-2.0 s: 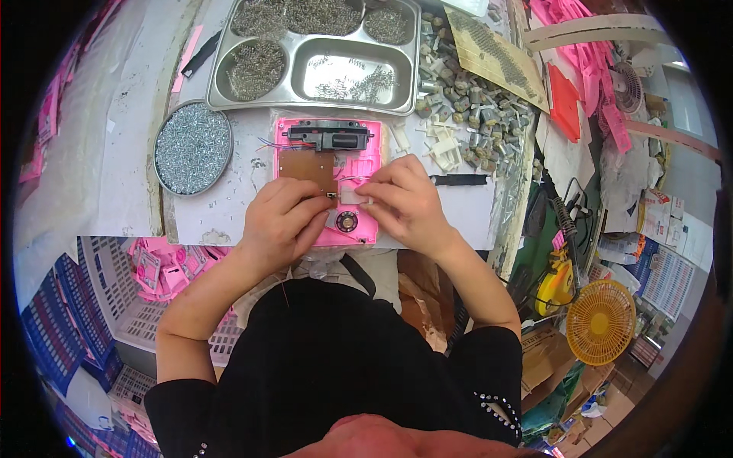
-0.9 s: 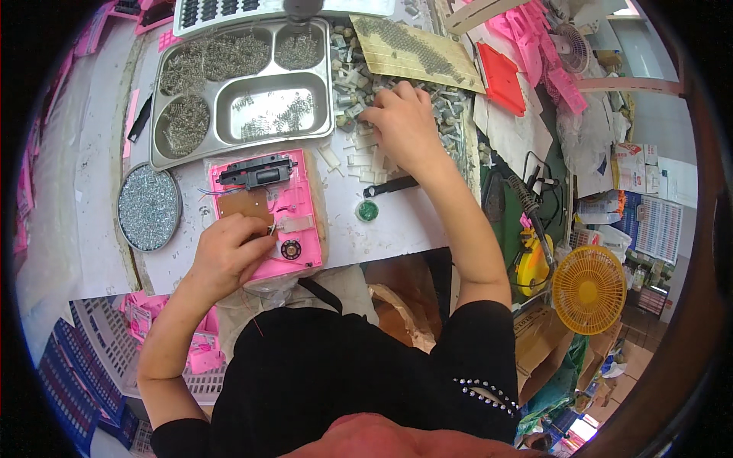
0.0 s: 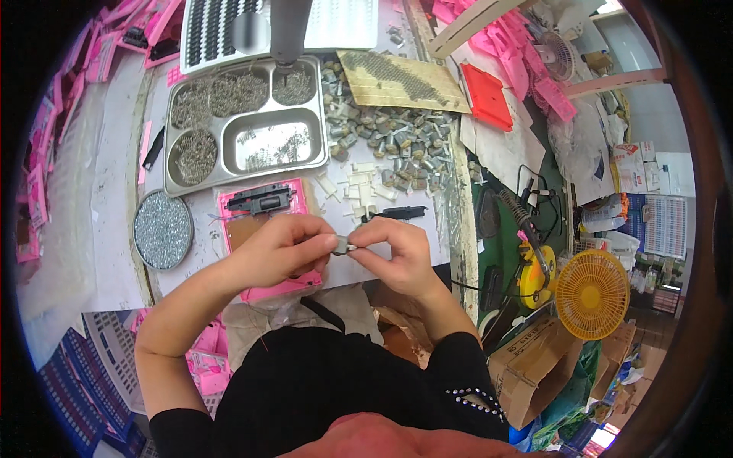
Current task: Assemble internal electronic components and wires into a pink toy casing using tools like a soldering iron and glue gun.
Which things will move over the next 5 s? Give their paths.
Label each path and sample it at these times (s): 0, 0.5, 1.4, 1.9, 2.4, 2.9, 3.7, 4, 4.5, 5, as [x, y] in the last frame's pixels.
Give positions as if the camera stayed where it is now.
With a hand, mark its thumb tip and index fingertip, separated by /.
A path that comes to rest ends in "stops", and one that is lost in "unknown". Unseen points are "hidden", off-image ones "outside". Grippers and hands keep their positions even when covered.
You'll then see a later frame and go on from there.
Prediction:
small silver motor: [341, 245] [407, 224] [426, 189] [401, 142] [396, 123] [401, 87] [387, 234] [379, 233] [384, 232] [316, 272]
left hand: [334, 238]/[333, 258] [407, 93]/[402, 90] [405, 104]/[401, 102] [366, 150]/[363, 142] [364, 130]/[358, 141] [355, 121]/[343, 142] [261, 267]/[264, 257] [263, 274]/[265, 264] [289, 283]/[288, 270] [304, 285]/[294, 266]
right hand: [350, 254]/[353, 242] [406, 246]/[402, 206] [418, 202]/[425, 171] [381, 143]/[388, 118] [382, 131]/[397, 106] [388, 94]/[402, 77] [383, 248]/[382, 223] [377, 245]/[376, 222] [372, 246]/[376, 220] [317, 285]/[310, 252]

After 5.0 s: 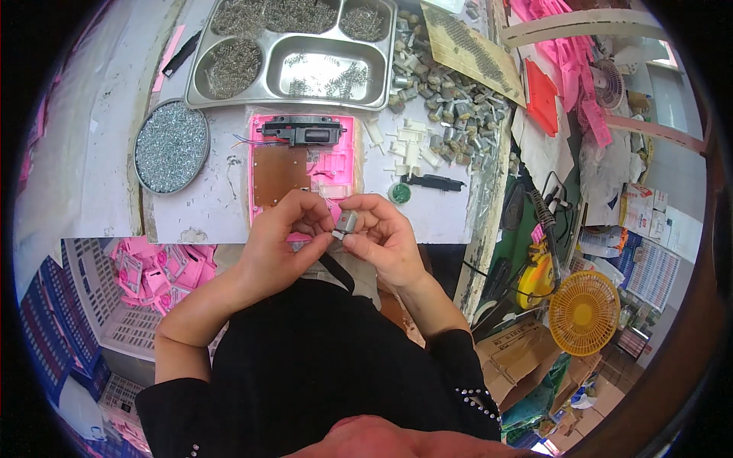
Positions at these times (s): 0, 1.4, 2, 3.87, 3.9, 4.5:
small silver motor: [345, 223] [336, 210] [340, 163] stops
left hand: [327, 236]/[323, 212] [256, 140]/[251, 120] [283, 169]/[279, 158] [277, 180]/[278, 143] [279, 178]/[280, 142] [281, 167]/[279, 161]
right hand: [343, 239]/[341, 200] [342, 229]/[335, 212] [343, 172]/[346, 156] [333, 159]/[337, 152] stops

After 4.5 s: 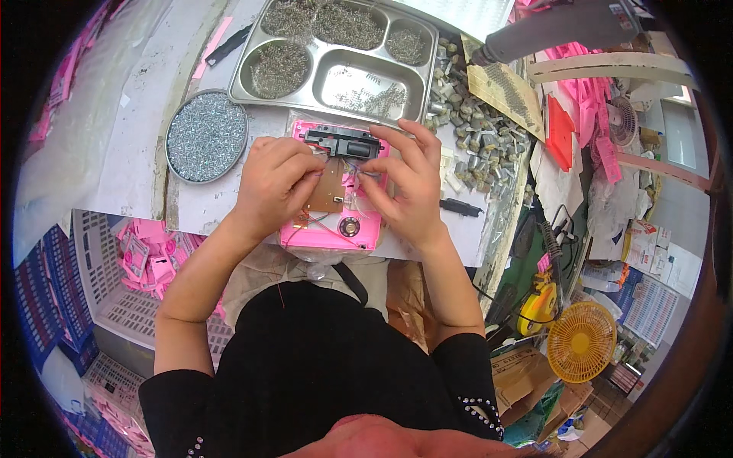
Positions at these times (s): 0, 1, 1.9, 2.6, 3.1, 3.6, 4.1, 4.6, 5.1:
black soldering iron: [553, 252] [553, 252] [559, 275] [449, 238] [442, 235] [443, 235] [440, 238] [446, 235] [443, 232]
left hand: [316, 174]/[316, 168] [357, 165]/[356, 159] [360, 185]/[361, 176] [354, 187]/[354, 181] [356, 187]/[356, 181] [357, 187]/[359, 179] [356, 187]/[357, 181] [357, 187]/[358, 182] [364, 181]/[367, 171]
right hand: [365, 178]/[369, 168] [370, 169]/[377, 162] [561, 268]/[560, 273] [412, 244]/[431, 231] [405, 241]/[425, 229] [407, 242]/[427, 229] [403, 241]/[422, 231] [410, 240]/[429, 227] [411, 235]/[428, 221]

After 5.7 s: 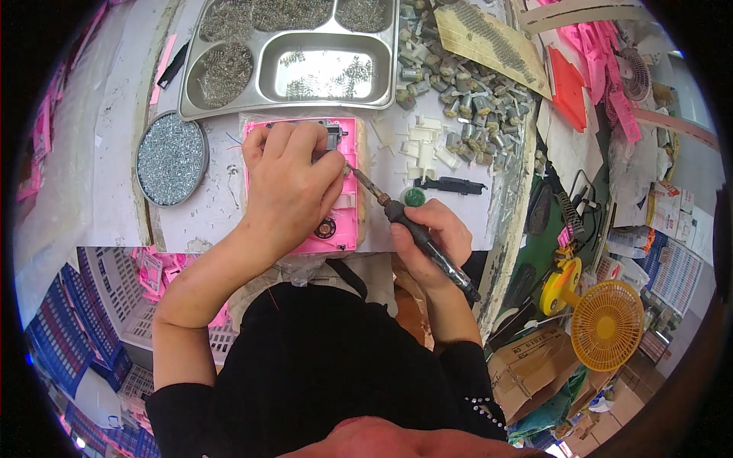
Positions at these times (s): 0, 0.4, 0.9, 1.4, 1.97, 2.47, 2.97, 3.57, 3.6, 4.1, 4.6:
black soldering iron: [413, 230] [415, 231] [413, 231] [425, 232] [439, 229] [424, 215] [419, 207] [379, 175] [371, 169] [345, 169] [393, 208]
thin red and blue wires: hidden hidden hidden hidden hidden [270, 154] [259, 154] [311, 158] [315, 157] [308, 161] [310, 160]
left hand: [335, 173]/[332, 165] [335, 174]/[333, 166] [337, 173]/[334, 167] [338, 173]/[334, 165] [274, 172]/[264, 133] [252, 163]/[249, 151] [249, 164]/[240, 151] [302, 163]/[299, 160] [304, 163]/[302, 162] [294, 167]/[286, 162] [296, 166]/[284, 161]
right hand: [391, 225]/[409, 210] [394, 226]/[411, 212] [392, 226]/[409, 212] [400, 227]/[421, 215] [415, 223]/[437, 212] [395, 211]/[422, 196] [390, 205]/[416, 188] [348, 179]/[363, 139] [332, 172]/[344, 129] [326, 179]/[327, 142] [365, 206]/[379, 183]

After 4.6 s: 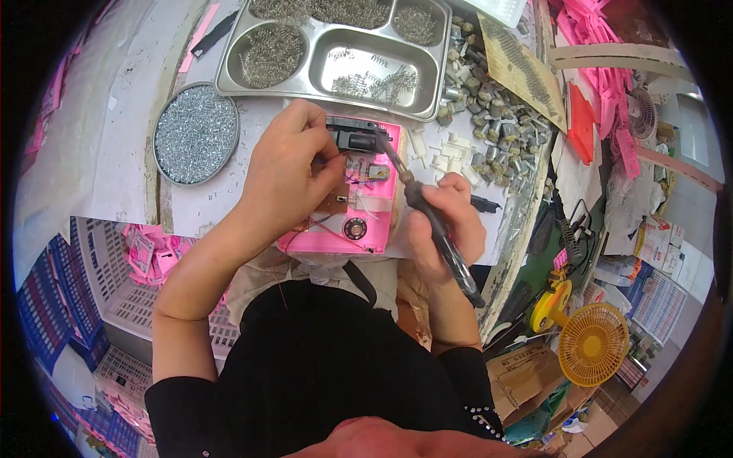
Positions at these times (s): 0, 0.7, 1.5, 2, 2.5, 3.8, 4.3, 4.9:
black soldering iron: [431, 218] [415, 230] [413, 226] [413, 225] [415, 227] [416, 227] [414, 225] [409, 219]
right hand: [402, 212]/[423, 192] [396, 223]/[405, 211] [396, 218]/[399, 210] [396, 223]/[403, 212] [397, 223]/[404, 212] [401, 218]/[405, 210] [399, 216]/[403, 208] [394, 210]/[396, 201]

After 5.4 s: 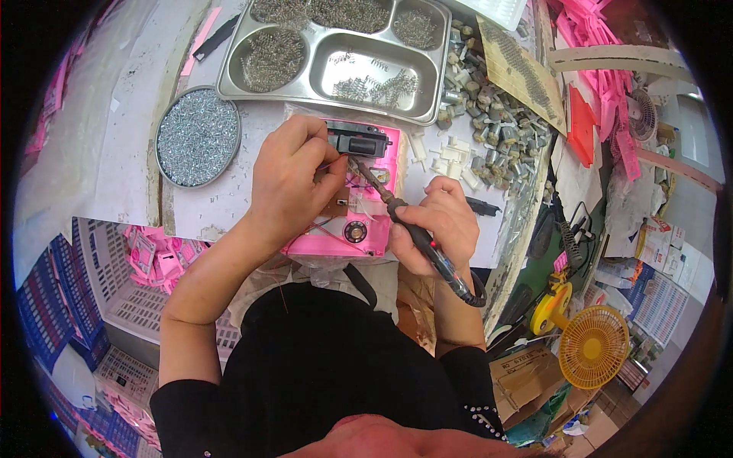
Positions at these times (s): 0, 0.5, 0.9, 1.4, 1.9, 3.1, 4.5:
black soldering iron: [412, 227] [422, 230] [425, 233] [461, 246] [400, 194] [430, 268] [456, 266]
thin red and blue wires: [348, 158] [349, 162] [327, 156] stops
left hand: [336, 161]/[330, 156] [334, 161]/[327, 157] [337, 165]/[329, 159] [359, 216]/[366, 209] [351, 203]/[351, 193] [341, 220]/[346, 211] [345, 219]/[357, 208]
right hand: [398, 217]/[401, 211] [406, 222]/[412, 216] [408, 223]/[416, 215] [441, 238]/[458, 227] [371, 199]/[393, 164] [412, 267]/[413, 254] [438, 262]/[445, 248]

